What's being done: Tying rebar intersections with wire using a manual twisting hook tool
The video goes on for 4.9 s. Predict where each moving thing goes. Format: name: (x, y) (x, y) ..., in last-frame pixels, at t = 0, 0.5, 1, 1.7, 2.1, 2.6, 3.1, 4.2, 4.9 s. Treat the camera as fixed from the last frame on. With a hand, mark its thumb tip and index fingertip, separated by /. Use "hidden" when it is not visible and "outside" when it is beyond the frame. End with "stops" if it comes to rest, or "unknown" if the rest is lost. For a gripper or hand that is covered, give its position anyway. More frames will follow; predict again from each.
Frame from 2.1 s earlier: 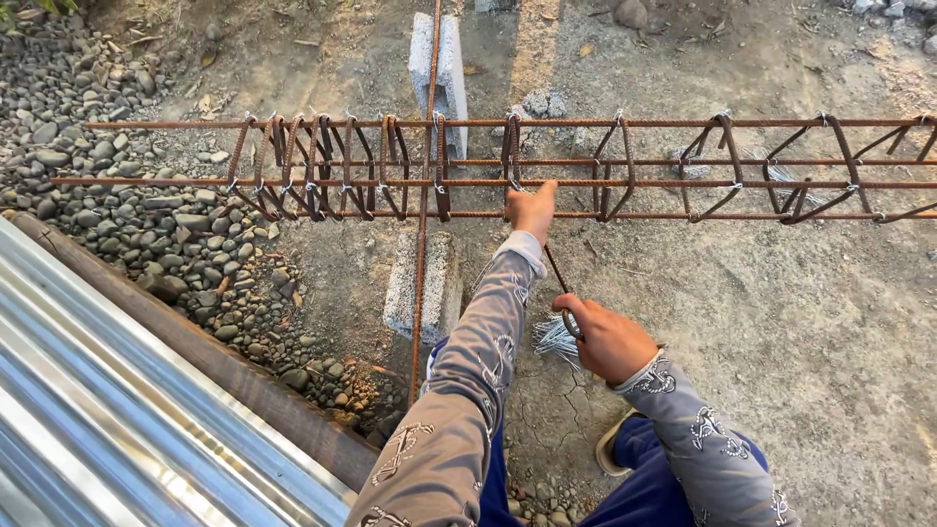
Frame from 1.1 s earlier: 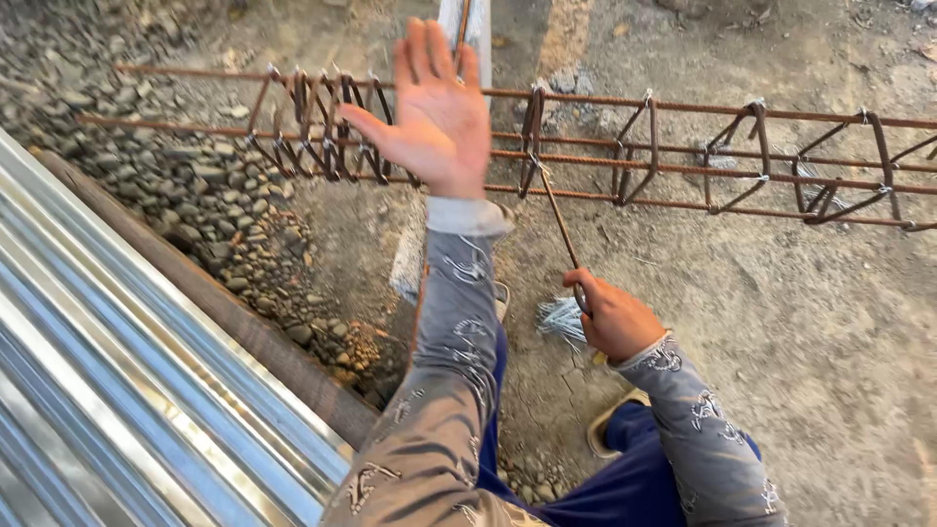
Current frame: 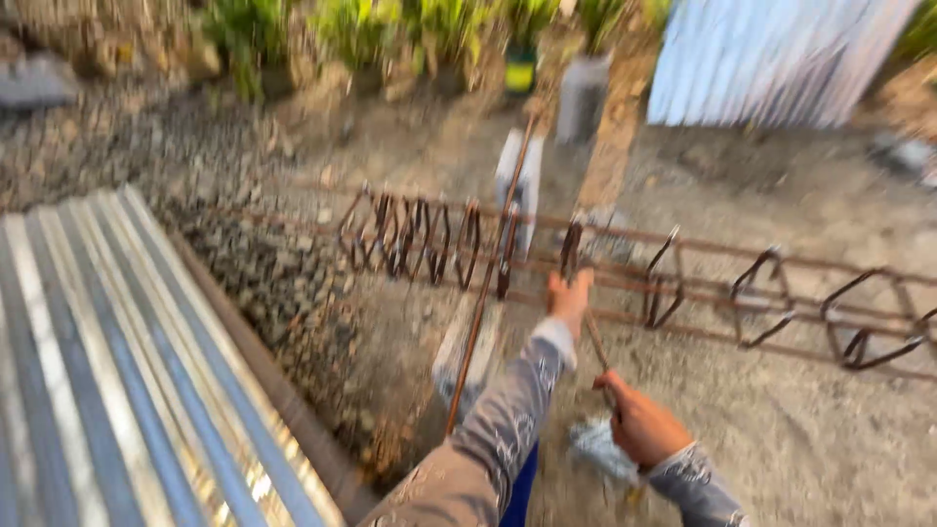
steel twisting hook with loop handle: (600, 356) (619, 347) (614, 354) (624, 345) (606, 344) (658, 315) (643, 367) (629, 358) (632, 359)
left hand: (587, 276)/(575, 277) (600, 281)/(597, 295) (596, 295)/(592, 308) (570, 264)/(580, 277) (571, 295)/(578, 297) (572, 290)/(580, 290) (579, 299)/(574, 297) (588, 300)/(589, 295) (587, 298)/(575, 296)
right hand: (624, 418)/(600, 386) (677, 380)/(663, 357) (648, 388)/(642, 363) (639, 401)/(658, 367) (632, 405)/(615, 386) (661, 375)/(673, 364) (670, 396)/(669, 387) (682, 393)/(668, 382) (688, 396)/(673, 382)

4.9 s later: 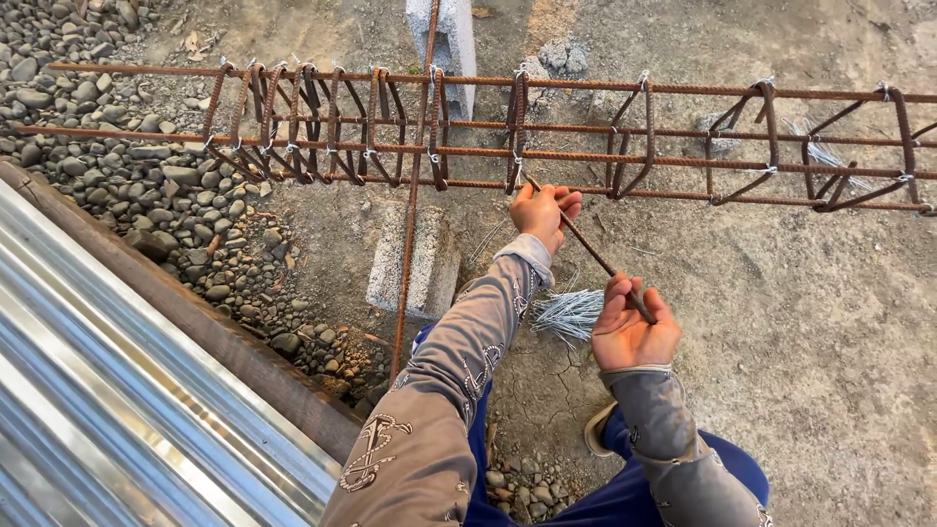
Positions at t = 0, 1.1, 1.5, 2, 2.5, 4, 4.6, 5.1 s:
steel twisting hook with loop handle: (594, 255) (572, 268) (565, 261) (604, 246) (577, 245) (567, 246) (562, 252) (535, 260)
left hand: (542, 188)/(529, 185) (554, 176)/(549, 181) (547, 168)/(547, 173) (525, 174)/(531, 167) (529, 171)/(536, 174) (535, 175)/(521, 156) (535, 177)/(520, 161) (536, 166)/(526, 147)
right hand: (653, 292)/(638, 280) (590, 329)/(595, 300) (586, 330)/(568, 317) (615, 304)/(585, 310) (635, 302)/(588, 258) (592, 278)/(578, 254) (587, 289)/(575, 262) (532, 335)/(525, 296)

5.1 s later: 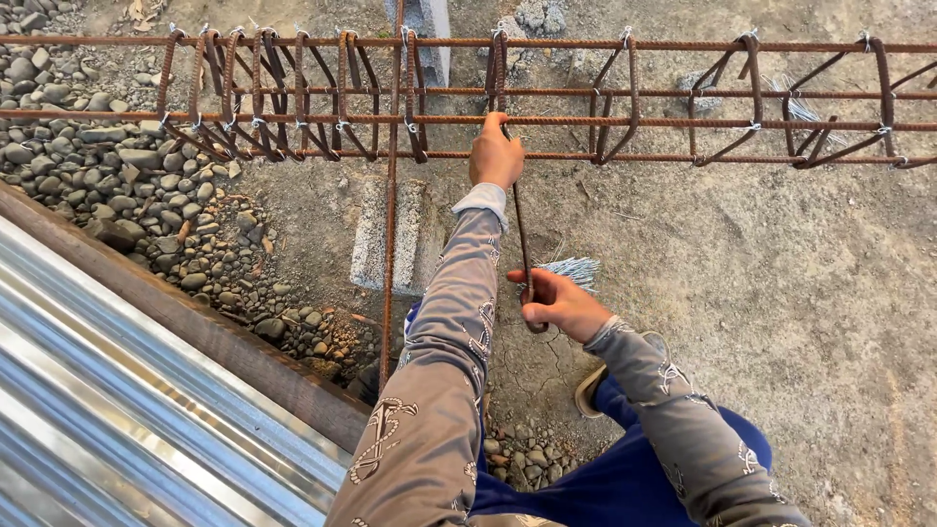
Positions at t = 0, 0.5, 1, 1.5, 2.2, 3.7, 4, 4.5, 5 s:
steel twisting hook with loop handle: (523, 242) (524, 235) (540, 226) (544, 213) (613, 193) (592, 202) (633, 198) (666, 211) (677, 207)
left hand: (518, 140)/(506, 120) (523, 140)/(505, 134) (523, 141)/(512, 145) (501, 100)/(504, 113) (516, 123)/(492, 111) (509, 136)/(488, 89) (504, 138)/(483, 91) (501, 132)/(481, 103) (498, 130)/(487, 105)
right hand: (523, 321)/(513, 279) (505, 325)/(525, 283) (535, 309)/(558, 267) (566, 287)/(552, 279) (590, 274)/(583, 253) (581, 277)/(570, 256) (612, 267)/(599, 246) (647, 256)/(635, 242) (658, 242)/(675, 206)

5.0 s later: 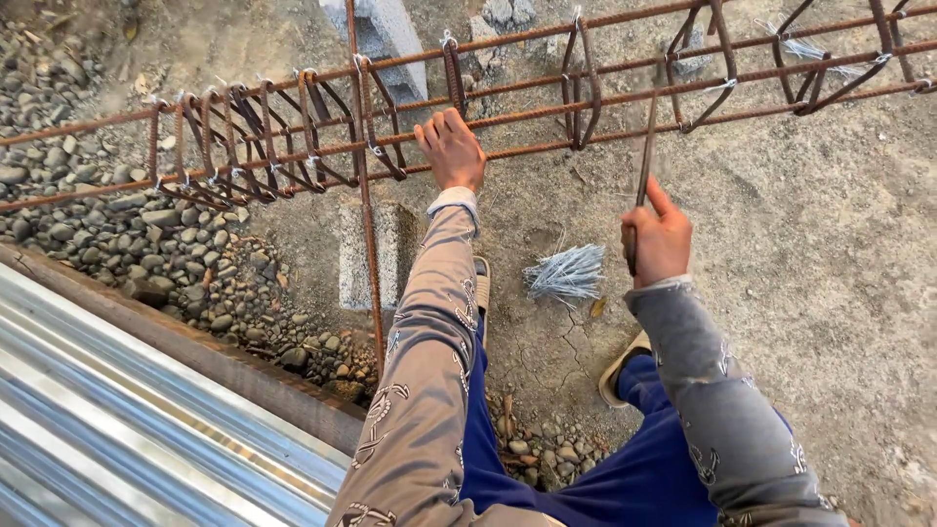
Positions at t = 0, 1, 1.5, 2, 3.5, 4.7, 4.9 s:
steel twisting hook with loop handle: (643, 179) (782, 240) (790, 225) (750, 204) (725, 165) (705, 164) (685, 179)
thin silver tie wire: hidden hidden hidden hidden (705, 222) (670, 204) (658, 208)
left hand: (469, 137)/(453, 115) (525, 253)/(525, 255) (528, 256)/(527, 254) (547, 222)/(550, 234) (705, 188)/(713, 176) (662, 151)/(666, 169) (649, 148)/(656, 165)
right hand: (629, 217)/(643, 178) (753, 257)/(778, 213) (765, 253)/(776, 211) (730, 233)/(728, 200) (706, 200)/(703, 213) (681, 223)/(689, 205) (670, 237)/(675, 204)

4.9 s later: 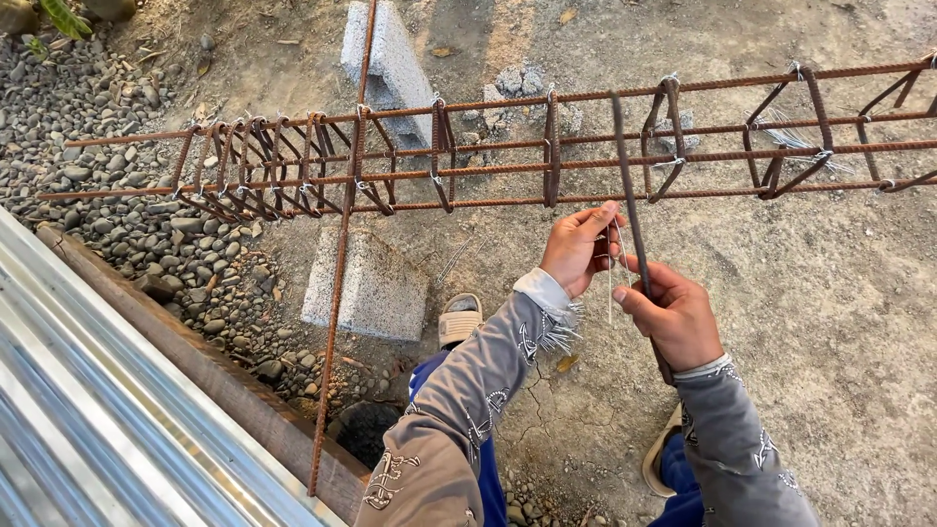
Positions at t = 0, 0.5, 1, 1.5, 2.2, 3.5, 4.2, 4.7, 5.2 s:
steel twisting hook with loop handle: (637, 237) (616, 241) (601, 252) (604, 245) (737, 232) (761, 234) (766, 212) (777, 220) (756, 231)
thin silver tie wire: (612, 263) (600, 265) (591, 256) (591, 255) (675, 271) (701, 273) (703, 271) (697, 271) (689, 271)
left hand: (610, 204)/(618, 221) (599, 193)/(609, 209) (582, 185)/(591, 199) (586, 180)/(597, 196) (674, 289)/(671, 269) (680, 287)/(676, 287) (685, 292)/(676, 292) (670, 283)/(671, 270) (653, 285)/(668, 271)
right hand: (617, 294)/(627, 261) (612, 302)/(617, 263) (602, 303)/(604, 274) (610, 299)/(610, 270) (695, 267)/(702, 270) (725, 257)/(727, 262) (727, 255)/(725, 254) (734, 271)/(731, 260) (723, 268)/(727, 254)

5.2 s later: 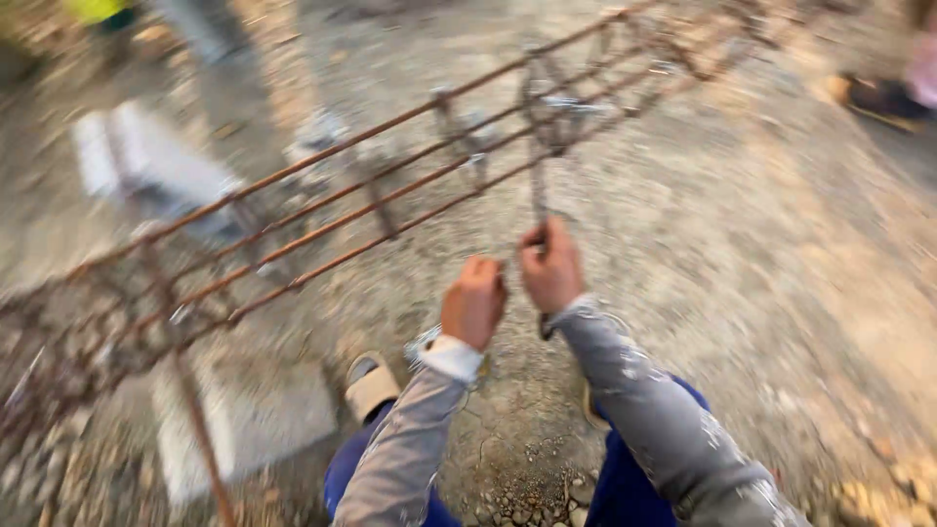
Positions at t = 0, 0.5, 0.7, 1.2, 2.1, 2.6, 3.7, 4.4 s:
steel twisting hook with loop handle: (540, 212) (526, 202) (537, 200) (535, 199) (549, 195) (562, 205) (560, 195) (578, 192)
thin silver tie wire: (511, 264) (504, 267) (508, 263) (509, 263) (514, 258) (526, 248) (518, 247) (530, 255)
left hand: (494, 287)/(499, 271) (499, 283)/(500, 271) (501, 281)/(503, 268) (493, 285)/(502, 269) (495, 294)/(498, 283) (514, 281)/(515, 268) (502, 268)/(498, 264) (505, 283)/(504, 278)
right hand: (533, 250)/(531, 238) (522, 247)/(520, 244) (526, 243)/(522, 238) (529, 241)/(523, 234) (538, 243)/(532, 224) (538, 220)/(539, 216) (540, 222)/(545, 220) (556, 213)/(564, 214)

